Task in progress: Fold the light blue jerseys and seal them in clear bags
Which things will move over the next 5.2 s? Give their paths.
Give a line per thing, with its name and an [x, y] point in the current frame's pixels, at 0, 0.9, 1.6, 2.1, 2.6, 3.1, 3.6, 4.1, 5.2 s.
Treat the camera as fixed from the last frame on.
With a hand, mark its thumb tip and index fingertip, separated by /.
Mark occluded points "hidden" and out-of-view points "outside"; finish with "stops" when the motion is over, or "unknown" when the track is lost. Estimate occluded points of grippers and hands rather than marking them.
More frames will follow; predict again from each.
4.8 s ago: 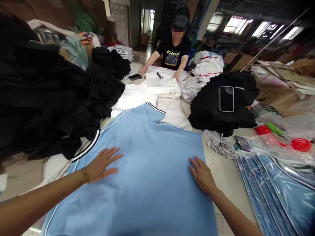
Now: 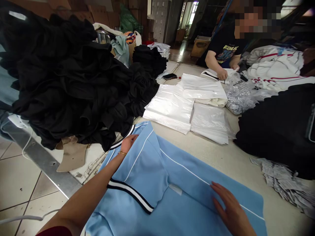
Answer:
light blue jersey: [172, 193] [180, 196] [176, 196] [171, 203] [175, 206] [174, 216] [168, 211] [165, 209] [169, 191]
left hand: [137, 133]/[137, 132] [139, 118]/[140, 124] [141, 125]/[137, 118] [150, 135]/[148, 125] [161, 152]/[160, 140] [132, 162]/[137, 160] [136, 154]/[134, 152] outside/[103, 232] [131, 163]/[131, 158]
right hand: [212, 200]/[210, 187] [160, 210]/[155, 211] [231, 198]/[236, 190] [239, 199]/[247, 193] [241, 218]/[242, 209] [170, 210]/[164, 204] [187, 166]/[191, 162] unknown

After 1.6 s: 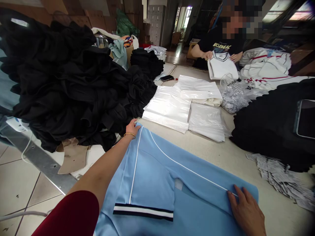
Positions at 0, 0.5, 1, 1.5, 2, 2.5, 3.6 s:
light blue jersey: [177, 193] [173, 201] [177, 203] [175, 213] [170, 207] [167, 208] [170, 189]
left hand: [140, 126]/[137, 119] [150, 135]/[147, 126] [160, 151]/[160, 140] [133, 162]/[138, 160] [136, 154]/[135, 152] outside/[107, 231] [132, 163]/[132, 158]
right hand: [230, 193]/[234, 185] [237, 193]/[244, 187] [239, 212]/[240, 203] [172, 207]/[165, 201] [186, 164]/[190, 160] unknown

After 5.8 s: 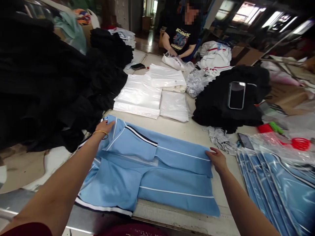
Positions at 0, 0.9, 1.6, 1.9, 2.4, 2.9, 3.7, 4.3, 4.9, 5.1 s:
light blue jersey: [150, 170] [154, 172] [150, 169] [151, 167] [149, 167] [150, 158] [151, 155] [153, 152] [153, 155] [154, 156]
left hand: [115, 122]/[111, 124] [128, 126]/[124, 118] [118, 130]/[119, 124] [116, 155]/[117, 147] [112, 158]/[109, 155] [123, 145]/[120, 141] [95, 151]/[95, 145] [85, 157]/[82, 156] [117, 149]/[119, 147] [100, 139]/[111, 142]
right hand: [207, 151]/[210, 149] [197, 152]/[199, 146] [151, 154]/[149, 147] [185, 173]/[182, 167] [203, 180]/[200, 176] [203, 171]/[200, 167] [159, 131]/[160, 131] [154, 137]/[159, 136] [142, 157]/[133, 155] [143, 162]/[136, 161]

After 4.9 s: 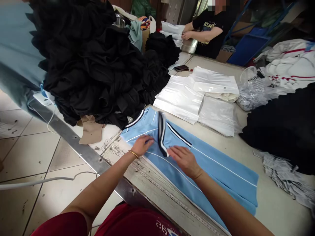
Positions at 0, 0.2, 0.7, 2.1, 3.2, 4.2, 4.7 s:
light blue jersey: [187, 157] [186, 158] [180, 157] [177, 157] [187, 166] [172, 169] [174, 168]
left hand: [153, 140]/[154, 139] [141, 126]/[147, 133] [165, 150]/[165, 137] [187, 193]/[192, 178] [202, 187]/[204, 172] [156, 144]/[154, 132] [158, 141]/[155, 131]
right hand: [175, 155]/[167, 151] [172, 160]/[166, 157] [186, 162]/[180, 154] [245, 200]/[242, 198] unknown

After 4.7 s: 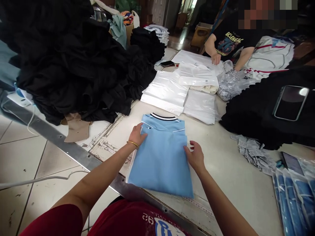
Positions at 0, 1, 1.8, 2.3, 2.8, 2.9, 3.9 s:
light blue jersey: [161, 156] [158, 159] [161, 152] [162, 152] [197, 120] [170, 153] [169, 166]
left hand: [146, 133]/[143, 124] [143, 135]/[139, 129] [145, 125]/[145, 124] [150, 124]/[145, 124] [146, 119]/[147, 110] [138, 141]/[144, 140] [158, 162]/[159, 153]
right hand: [185, 146]/[188, 141] [187, 140]/[190, 139] [186, 136]/[187, 137] [182, 134]/[186, 134] unknown

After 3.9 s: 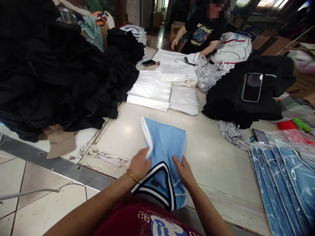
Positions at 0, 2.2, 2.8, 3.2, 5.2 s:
light blue jersey: [162, 161] [178, 166] [193, 168] [193, 186] [176, 152]
clear plastic bag: hidden hidden [162, 134] [167, 128] [176, 147]
right hand: [174, 156]/[174, 153] [186, 163]/[181, 155] [205, 161]/[201, 152] [206, 188]/[195, 176] unknown

